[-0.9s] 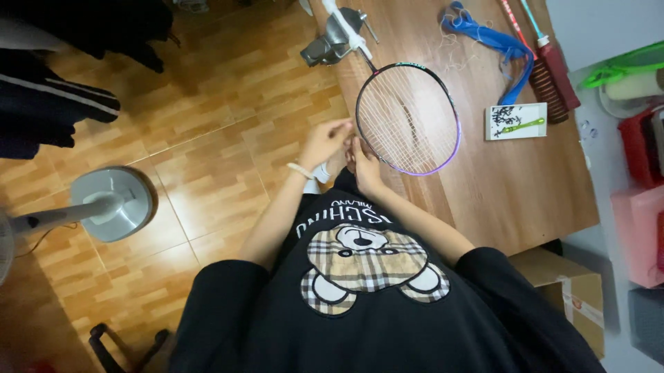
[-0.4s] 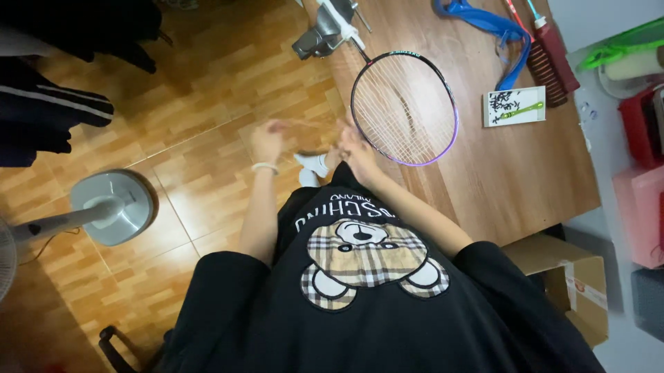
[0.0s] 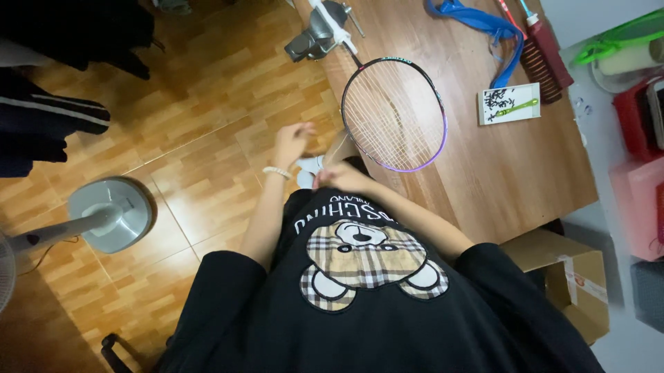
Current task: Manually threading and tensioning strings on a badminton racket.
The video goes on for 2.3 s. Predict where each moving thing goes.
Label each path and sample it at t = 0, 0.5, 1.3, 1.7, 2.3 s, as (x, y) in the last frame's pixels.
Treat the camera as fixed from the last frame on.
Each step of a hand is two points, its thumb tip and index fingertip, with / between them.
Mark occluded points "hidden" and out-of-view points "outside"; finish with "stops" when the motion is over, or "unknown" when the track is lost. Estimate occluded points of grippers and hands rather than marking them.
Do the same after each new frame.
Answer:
thin pale racket string: (333, 148) (295, 128) (331, 134) (339, 155) (339, 131)
left hand: (303, 133)/(312, 127) (254, 135)/(259, 128) (316, 145)/(320, 140) (283, 162)/(278, 158) (319, 132)/(324, 130)
right hand: (320, 174)/(317, 178) (344, 142)/(334, 127) (333, 170)/(335, 149) (325, 176)/(324, 182) (343, 149)/(339, 147)

